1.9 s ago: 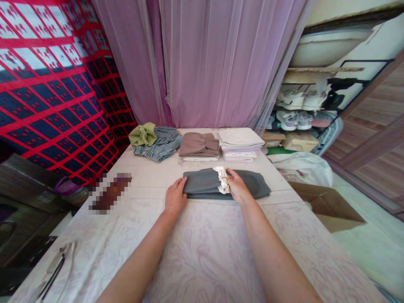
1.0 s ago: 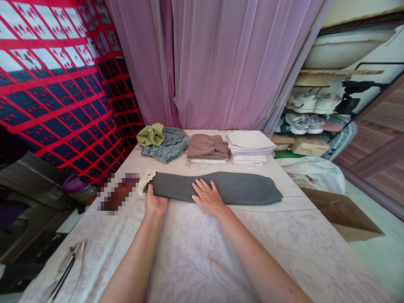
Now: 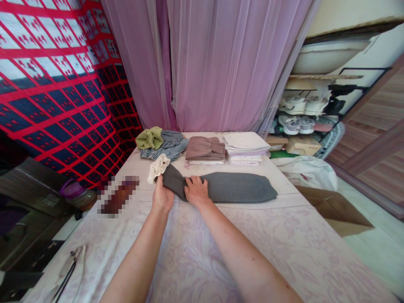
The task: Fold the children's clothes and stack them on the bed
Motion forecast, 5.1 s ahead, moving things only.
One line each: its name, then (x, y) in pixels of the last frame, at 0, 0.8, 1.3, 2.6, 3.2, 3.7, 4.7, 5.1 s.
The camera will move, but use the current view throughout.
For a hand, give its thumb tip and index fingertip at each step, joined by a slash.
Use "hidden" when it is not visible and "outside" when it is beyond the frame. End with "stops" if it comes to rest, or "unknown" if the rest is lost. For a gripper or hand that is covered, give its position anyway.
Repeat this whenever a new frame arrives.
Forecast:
gray pants with white lace cuffs: (215, 187) (213, 187) (215, 186) (232, 186) (233, 188) (235, 187) (233, 187) (230, 187)
left hand: (160, 175)/(166, 168) (148, 188)/(157, 177) (158, 172)/(167, 166) (223, 194)/(218, 179) (204, 186)/(202, 175) (207, 190)/(204, 177) (198, 189)/(198, 180) (187, 180)/(190, 174)
right hand: (186, 186)/(186, 178) (185, 188)/(181, 179) (185, 188)/(185, 177) (221, 174)/(221, 171) (226, 187)/(223, 176) unknown

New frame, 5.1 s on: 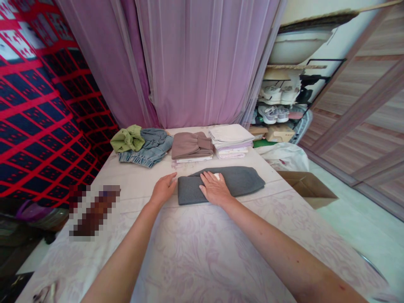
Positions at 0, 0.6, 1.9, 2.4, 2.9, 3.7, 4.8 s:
gray pants with white lace cuffs: (220, 183) (221, 182) (220, 183) (220, 182) (202, 185) stops
left hand: (175, 182)/(177, 175) (187, 181)/(185, 179) (217, 186)/(214, 175) (225, 193)/(222, 180) (222, 196)/(218, 182) (205, 196)/(207, 186) (199, 191)/(199, 190)
right hand: (200, 185)/(200, 175) (200, 184)/(199, 174) (255, 176)/(262, 175) (252, 173)/(253, 173) (207, 174)/(211, 166) (209, 178)/(209, 172) (219, 183)/(216, 174)

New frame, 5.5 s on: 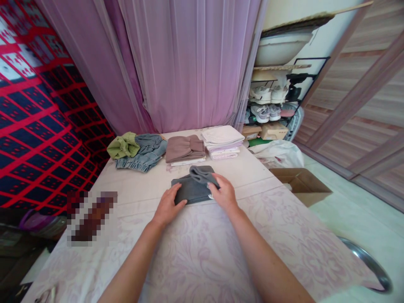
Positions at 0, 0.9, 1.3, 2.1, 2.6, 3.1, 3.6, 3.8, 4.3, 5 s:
gray pants with white lace cuffs: (196, 186) (212, 185) (205, 185) (197, 187) (206, 184) (212, 183) stops
left hand: (184, 199)/(182, 185) (185, 203)/(182, 188) (181, 200)/(166, 182) (157, 202)/(148, 188) (171, 199)/(171, 187) (173, 194)/(176, 183) (171, 185)/(174, 182) (172, 184)/(174, 184) (169, 206)/(172, 196) (185, 189)/(187, 183)
right hand: (211, 183)/(208, 178) (206, 183)/(210, 189) (178, 168)/(179, 171) (145, 185)/(149, 188) (190, 186)/(189, 186) (197, 186)/(196, 181) (177, 191)/(173, 183) (180, 194)/(179, 184) (189, 203)/(184, 190) (194, 206)/(188, 195)

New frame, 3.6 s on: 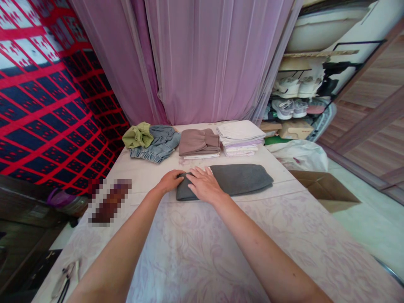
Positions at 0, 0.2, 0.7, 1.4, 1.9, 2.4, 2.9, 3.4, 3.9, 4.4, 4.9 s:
gray pants with white lace cuffs: (223, 181) (224, 181) (225, 180) (226, 180) (227, 179) (228, 179) (228, 180) (226, 180) (223, 181) (224, 178) (208, 180)
left hand: (183, 178)/(187, 175) (185, 177)/(186, 177) (182, 199)/(184, 189) (199, 184)/(200, 178) (201, 181)/(203, 174) (202, 183)/(205, 178) (203, 185)/(204, 176) (205, 186)/(205, 175) (214, 186)/(206, 174) (216, 187)/(216, 178) unknown
right hand: (191, 184)/(186, 177) (193, 188)/(191, 178) (202, 198)/(197, 184) (207, 201)/(201, 190) (208, 192)/(205, 184) (210, 194)/(207, 190) (210, 186)/(206, 178) (210, 183)/(206, 175) (261, 177)/(270, 178) (250, 161)/(256, 156) (193, 178)/(193, 166)

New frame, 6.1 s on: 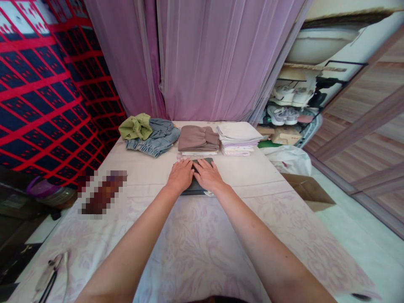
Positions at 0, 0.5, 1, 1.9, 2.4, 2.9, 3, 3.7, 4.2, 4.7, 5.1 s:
gray pants with white lace cuffs: (196, 178) (196, 177) (196, 177) (198, 121) (196, 130) (197, 133) stops
left hand: (193, 170)/(194, 162) (194, 177)/(195, 168) (179, 171)/(175, 172) (185, 116)/(187, 119) (188, 128)/(187, 127) (176, 132)/(176, 132) (171, 139)/(170, 139) (160, 159)/(157, 156) (150, 157)/(150, 154) (145, 158)/(146, 154) (145, 158)/(147, 153)
right hand: (197, 172)/(194, 164) (198, 177)/(196, 169) (214, 173)/(215, 170) (217, 122)/(221, 121) (202, 122)/(201, 119) (195, 133)/(196, 129) (195, 132)/(196, 129) (188, 133)/(189, 129) (191, 127)/(191, 126) (190, 160)/(187, 163) (193, 160)/(192, 163)

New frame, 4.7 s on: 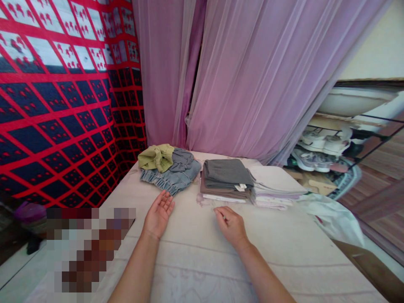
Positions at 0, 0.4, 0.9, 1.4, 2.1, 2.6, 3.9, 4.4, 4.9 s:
light green shorts: (156, 157) (156, 157) (156, 157) (166, 161) (173, 211) (173, 212) (214, 247) (196, 261) (241, 249)
left hand: (162, 197)/(164, 191) (163, 197)/(166, 191) (164, 187)/(162, 182) (173, 181)/(168, 173) (179, 225)/(178, 215) (182, 226)/(180, 231) (159, 227)/(164, 225) (162, 221)/(157, 208) (184, 219)/(179, 210)
right hand: (219, 211)/(213, 213) (222, 210)/(218, 212) (235, 205)/(229, 205) (233, 204)/(227, 204) (218, 215)/(213, 217) (205, 231)/(200, 220) (258, 241)/(254, 227) (230, 228)/(232, 228) (286, 228)/(284, 222)

